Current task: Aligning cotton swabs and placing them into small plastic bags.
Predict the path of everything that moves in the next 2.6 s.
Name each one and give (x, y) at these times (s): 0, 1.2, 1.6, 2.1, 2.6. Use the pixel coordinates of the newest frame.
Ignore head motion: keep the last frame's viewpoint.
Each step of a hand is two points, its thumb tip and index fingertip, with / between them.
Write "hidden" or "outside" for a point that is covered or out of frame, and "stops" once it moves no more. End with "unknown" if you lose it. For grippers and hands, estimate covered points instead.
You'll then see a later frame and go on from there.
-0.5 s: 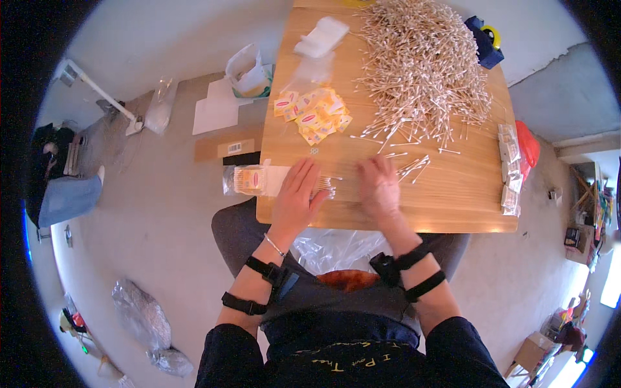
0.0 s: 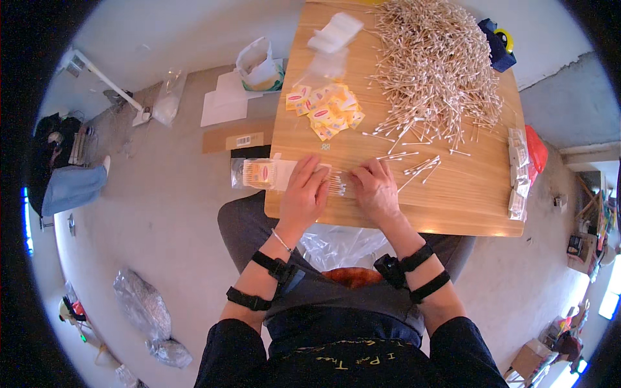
left hand: (327, 182)/(325, 170) (321, 178)/(319, 172) (323, 179)/(322, 170) (320, 174)/(322, 165) (319, 175)/(317, 157)
right hand: (355, 179)/(354, 173) (342, 177)/(343, 174) (342, 173)/(346, 170) (356, 216)/(361, 215) (358, 257)/(362, 252)

